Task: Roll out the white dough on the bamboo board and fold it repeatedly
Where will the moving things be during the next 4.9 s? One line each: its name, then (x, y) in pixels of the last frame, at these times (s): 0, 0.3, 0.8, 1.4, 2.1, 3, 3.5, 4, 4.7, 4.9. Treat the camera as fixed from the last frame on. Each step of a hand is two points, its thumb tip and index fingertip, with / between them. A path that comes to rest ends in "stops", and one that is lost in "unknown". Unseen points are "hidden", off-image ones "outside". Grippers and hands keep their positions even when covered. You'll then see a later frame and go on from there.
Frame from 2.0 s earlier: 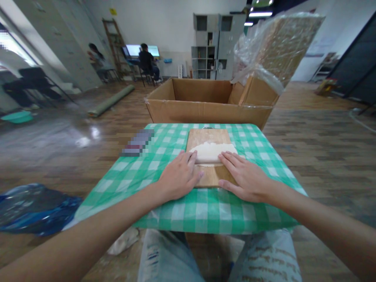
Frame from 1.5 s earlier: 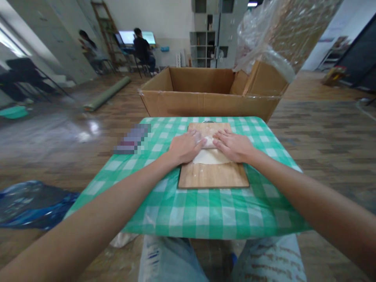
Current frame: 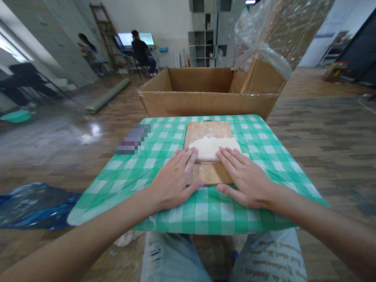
pale wooden rolling pin: (211, 157) (209, 147) (208, 137) (208, 139) (211, 152) (208, 140) (210, 152) (213, 159) (213, 162) (208, 164)
left hand: (204, 182)/(200, 152) (206, 151)/(200, 138) (201, 125)/(197, 121) (201, 132)/(199, 131) (206, 165)/(201, 143) (204, 134)/(201, 130) (203, 168)/(200, 146) (204, 191)/(202, 159) (195, 147)/(193, 140) (201, 149)/(194, 142)
right hand: (217, 189)/(216, 153) (213, 154)/(214, 137) (210, 129)/(209, 126) (212, 134)/(213, 131) (217, 174)/(219, 144) (211, 135)/(214, 131) (214, 177)/(218, 146) (216, 203)/(218, 160) (219, 183)/(216, 159) (222, 171)/(218, 164)

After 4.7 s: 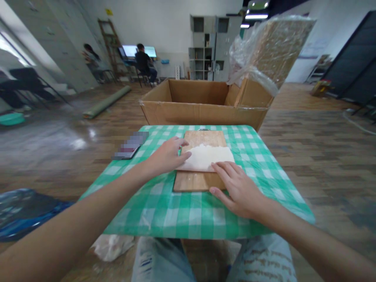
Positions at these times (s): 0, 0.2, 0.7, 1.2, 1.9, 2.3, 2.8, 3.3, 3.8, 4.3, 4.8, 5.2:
pale wooden rolling pin: (207, 168) (202, 171) (236, 173) (211, 157) (202, 148) (202, 149) (201, 160) (202, 153) (202, 147) (202, 154) (205, 165) (202, 154)
flat white dough sheet: (207, 157) (209, 157) (208, 157) (192, 161) (192, 161) (195, 163) (194, 158) (196, 164) (192, 163) (196, 165) (192, 157) (195, 165)
left hand: (191, 154)/(189, 148) (197, 156)/(190, 150) (198, 156)/(192, 154) (181, 156)/(178, 154) (197, 140)/(196, 136) (196, 142)/(195, 138) (195, 175)/(191, 154) (196, 156)/(193, 145) (195, 140)/(194, 138) (193, 162)/(194, 149) (190, 184)/(193, 163) (194, 157)/(192, 146)
right hand: (212, 189)/(210, 166) (216, 177)/(212, 171) (258, 186)/(253, 182) (232, 165)/(229, 166) (207, 144)/(210, 142) (208, 146)/(210, 142) (208, 185)/(211, 156) (204, 158)/(208, 144) (204, 141)/(204, 139) (205, 169)/(209, 149) (210, 200)/(210, 164) (204, 165)/(208, 147)

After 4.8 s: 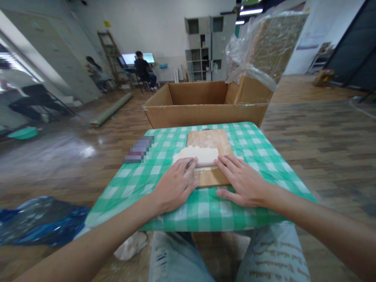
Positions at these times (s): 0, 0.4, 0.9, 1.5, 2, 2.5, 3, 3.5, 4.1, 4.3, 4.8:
pale wooden rolling pin: (209, 162) (206, 152) (204, 146) (208, 157) (209, 163) (210, 164) (206, 151) (205, 151) (212, 167) (211, 169) (208, 154)
flat white dough sheet: (197, 155) (200, 163) (197, 161) (198, 156) (197, 155) (197, 156) (198, 163) (198, 163) (197, 156) (197, 157) (201, 164)
left hand: (197, 181)/(198, 161) (198, 155)/(196, 145) (199, 139)/(196, 136) (202, 170)/(197, 153) (205, 189)/(196, 163) (207, 185)/(197, 158) (201, 142)/(200, 139) (202, 144)/(200, 141) (207, 197)/(200, 165) (207, 201)/(200, 167) (206, 149)/(199, 140)
right hand: (216, 194)/(215, 161) (209, 162)/(211, 145) (207, 141)/(208, 140) (210, 177)/(213, 153) (213, 195)/(215, 162) (204, 185)/(212, 157) (206, 146)/(205, 143) (206, 150)/(206, 146) (209, 204)/(212, 165) (210, 206)/(213, 167) (206, 150)/(208, 139)

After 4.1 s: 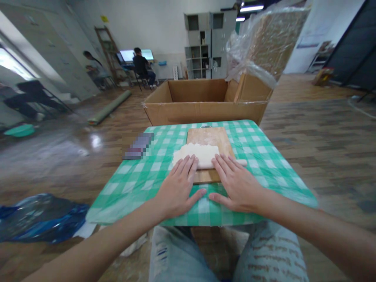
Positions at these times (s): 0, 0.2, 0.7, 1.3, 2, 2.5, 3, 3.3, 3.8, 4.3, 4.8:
pale wooden rolling pin: (211, 164) (211, 165) (207, 151) (208, 143) (211, 160) (209, 152) (209, 144) (209, 144) (209, 152) (211, 160) (213, 165)
flat white dough sheet: (197, 153) (197, 153) (201, 161) (197, 158) (197, 150) (203, 150) (198, 160) (198, 159) (204, 161) (200, 152) (198, 154)
left hand: (207, 193)/(200, 161) (207, 197)/(200, 164) (206, 146)/(199, 137) unknown
right hand: (209, 199)/(212, 162) (210, 201)/(213, 163) (206, 147)/(208, 137) (208, 132)/(207, 131) (211, 183)/(214, 153) (209, 157)/(212, 142) (209, 135)/(208, 130) (211, 135)/(207, 133) (212, 150)/(214, 145) (217, 181)/(217, 155) (219, 199)/(220, 165)

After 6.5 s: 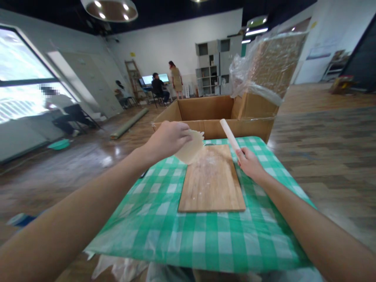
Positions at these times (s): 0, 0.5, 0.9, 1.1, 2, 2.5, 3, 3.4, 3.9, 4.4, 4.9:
pale wooden rolling pin: (233, 141) (231, 141) (226, 142) (223, 143) (224, 144) (223, 143) (214, 155) (213, 161) (212, 155) (211, 155) (210, 160)
flat white dough sheet: (190, 146) (208, 182) (209, 184) (209, 184) (209, 186) (210, 182) (215, 179) stops
left hand: (192, 140)/(188, 143) (204, 187)/(203, 178) (198, 187)/(199, 166) (201, 186)/(201, 165) (204, 170)/(201, 164) (208, 166)/(203, 166) (184, 144)/(185, 143) (205, 157)/(204, 159) (204, 144)/(203, 142) (203, 147)/(202, 144) (202, 153)/(198, 146)
right hand: (237, 149)/(238, 157) (236, 150)/(238, 158) (233, 153)/(234, 158) (232, 154)/(233, 158) (232, 153)/(232, 156) (232, 153)/(232, 156) (227, 161)/(227, 161) (223, 163)/(221, 158) (219, 149)/(218, 147) (220, 151)/(218, 148) (218, 160)/(219, 152)

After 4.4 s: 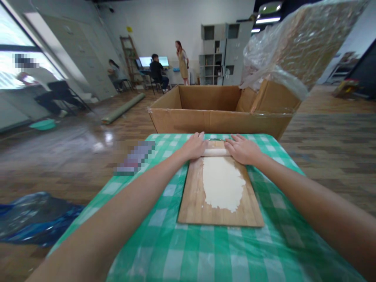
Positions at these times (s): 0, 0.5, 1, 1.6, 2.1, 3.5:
left hand: (207, 141)/(205, 137) (206, 148)/(201, 139) (206, 142)/(206, 141) (206, 149)/(201, 142) (208, 145)/(206, 141) (210, 143)/(207, 140)
right hand: (227, 147)/(224, 144) (227, 159)/(227, 149) (222, 147)/(222, 145) (227, 164)/(229, 148) (224, 152)/(224, 149) (223, 145)/(220, 144)

